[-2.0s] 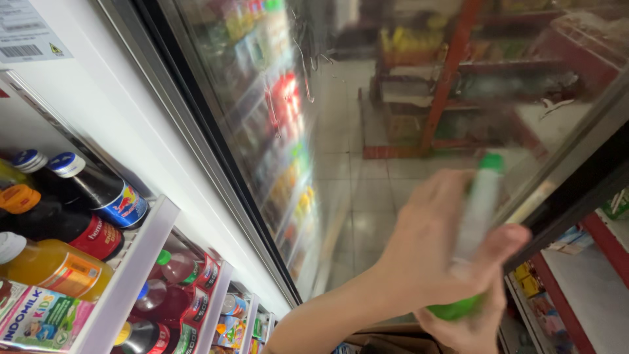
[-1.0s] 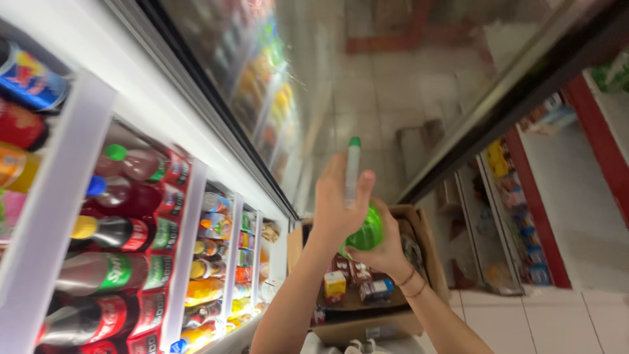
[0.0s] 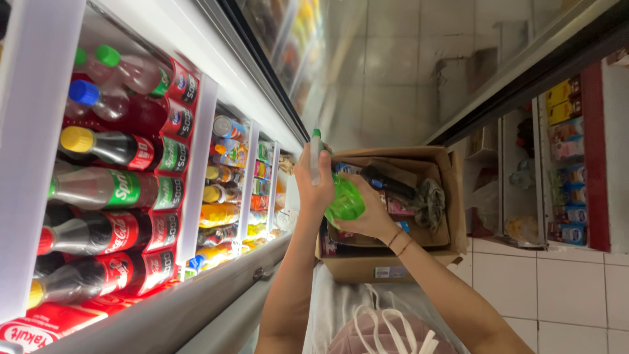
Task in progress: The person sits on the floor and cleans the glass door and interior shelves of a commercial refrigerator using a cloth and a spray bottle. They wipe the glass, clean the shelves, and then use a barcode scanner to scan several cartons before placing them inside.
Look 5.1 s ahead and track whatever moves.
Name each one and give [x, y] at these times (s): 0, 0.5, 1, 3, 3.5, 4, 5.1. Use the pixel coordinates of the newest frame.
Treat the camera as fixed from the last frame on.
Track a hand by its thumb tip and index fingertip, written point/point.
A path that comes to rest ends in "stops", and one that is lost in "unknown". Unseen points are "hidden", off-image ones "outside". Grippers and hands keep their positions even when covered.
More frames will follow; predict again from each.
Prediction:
green spray bottle: [340, 194] [392, 196] [387, 191] outside stops
left hand: [326, 149]/[329, 150] [392, 159]/[387, 151] [373, 172]/[374, 164] unknown
right hand: [335, 222]/[341, 177] [383, 223]/[396, 179] [426, 168]/[428, 160] outside unknown

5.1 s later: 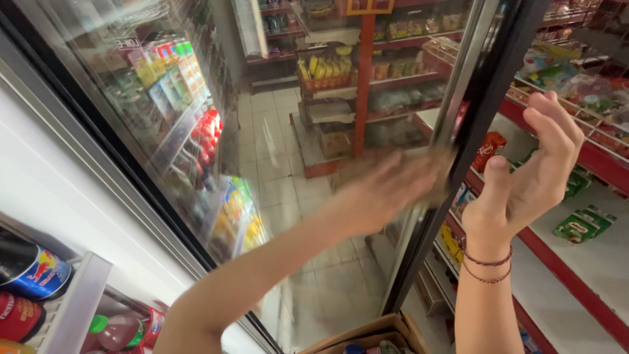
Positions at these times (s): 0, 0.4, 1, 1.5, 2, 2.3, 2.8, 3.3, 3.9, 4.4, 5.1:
folded tan cloth: [398, 177] [405, 107] [383, 204] [347, 314] [334, 310] [314, 274] outside [363, 317] [422, 317] outside outside
left hand: [390, 199]/[428, 175] [395, 155]/[423, 123] [375, 230]/[402, 211] [345, 309]/[365, 296] [335, 308]/[351, 295] [321, 288]/[330, 271] outside [365, 336]/[382, 330] [423, 346]/[446, 333] outside outside
right hand: [495, 148]/[526, 106] [471, 174]/[490, 138] [442, 227]/[454, 203] [397, 273]/[405, 258] [391, 319]/[398, 306] [392, 332]/[395, 328] outside outside outside outside outside

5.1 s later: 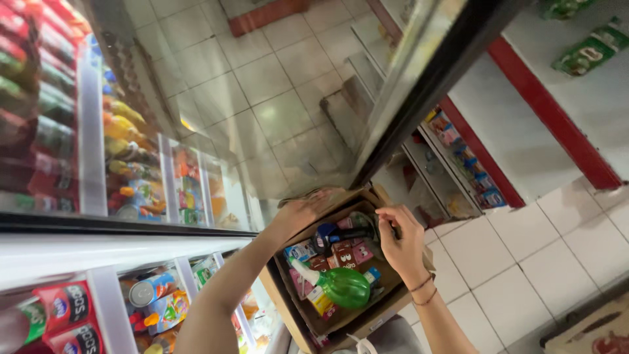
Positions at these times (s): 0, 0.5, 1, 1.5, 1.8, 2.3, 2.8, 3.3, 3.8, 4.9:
folded tan cloth: [314, 197] [240, 151] [264, 196] [221, 191] [242, 224] [138, 201] outside hidden [11, 206] outside
left hand: [319, 207]/[336, 191] [269, 172]/[274, 153] [276, 201]/[280, 181] [240, 194]/[238, 177] [245, 250]/[228, 230] [171, 198]/[127, 189] outside unknown
right hand: [382, 216]/[380, 212] [338, 215]/[332, 212] [313, 216]/[306, 213] [284, 232]/[276, 229] [264, 233]/[256, 230] [148, 227]/[139, 227] outside outside outside outside

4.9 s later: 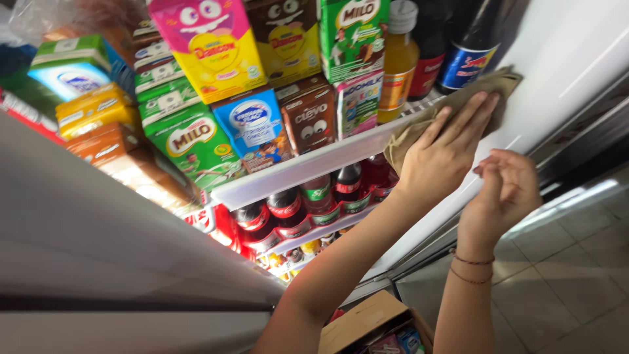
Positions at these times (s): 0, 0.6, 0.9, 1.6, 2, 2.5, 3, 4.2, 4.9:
folded tan cloth: [447, 118] [257, 199] [415, 147] [265, 222] [310, 244] [384, 211] [299, 249] [303, 253] [221, 226]
left hand: [470, 147]/[482, 107] [283, 214]/[279, 185] [432, 168]/[445, 131] [272, 258]/[275, 232] [323, 256]/[332, 236] [387, 227]/[395, 204] [313, 263]/[320, 242] [286, 276]/[291, 252] [156, 340]/[141, 325]
right hand: [492, 162]/[489, 157] [418, 171]/[415, 163] [441, 191]/[437, 182] [408, 208]/[407, 200] [376, 237]/[373, 234] [393, 244]/[392, 238] [382, 245]/[379, 240] [314, 272]/[323, 247] [219, 257]/[227, 220]

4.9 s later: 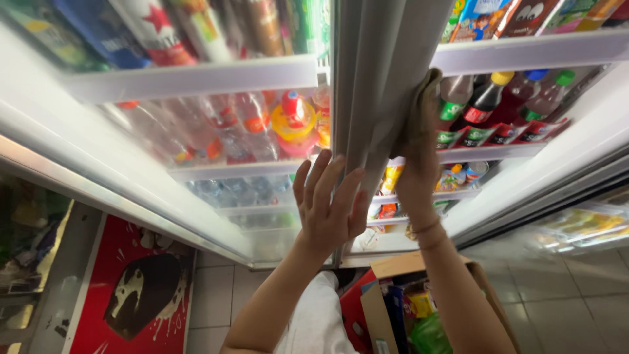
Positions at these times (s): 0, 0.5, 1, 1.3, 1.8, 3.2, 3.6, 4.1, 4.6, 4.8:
folded tan cloth: [421, 113] [418, 74] outside outside [408, 77] [375, 203] [370, 217] [365, 241] [414, 285] outside
left hand: [363, 192]/[358, 173] [361, 167]/[360, 139] [371, 39]/outside outside [378, 87]/[364, 41] [356, 300]/[365, 290] [331, 294]/[344, 284] [341, 304]/[352, 296] [367, 307]/[373, 298] [396, 325]/[404, 322]
right hand: [407, 144]/[427, 109] [385, 110]/[396, 69] outside outside [370, 126]/[374, 90] [367, 212]/[373, 191] [365, 237]/[373, 205] [361, 246]/[365, 231] [420, 300]/[419, 282] outside

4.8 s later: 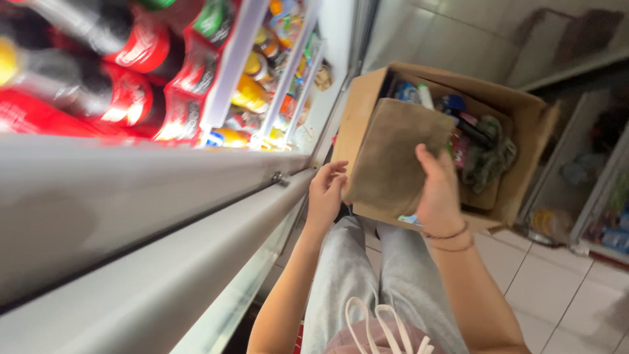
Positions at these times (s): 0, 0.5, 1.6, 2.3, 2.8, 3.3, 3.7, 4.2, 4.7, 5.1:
folded tan cloth: [398, 160] [558, 168] [548, 166] [548, 163] [548, 159] [548, 159] [548, 159] hidden hidden hidden
green checkered cloth: [488, 154] [488, 154] [526, 141] [520, 128] [500, 99] outside hidden hidden hidden hidden
left hand: [343, 176]/[347, 165] [489, 184]/[495, 165] [501, 162]/[509, 158] [499, 79]/[501, 71] [530, 62]/outside outside unknown
right hand: [419, 150]/[417, 130] [552, 166]/[562, 158] [528, 152]/[512, 147] [584, 148]/[559, 119] [518, 128]/[509, 105] outside unknown

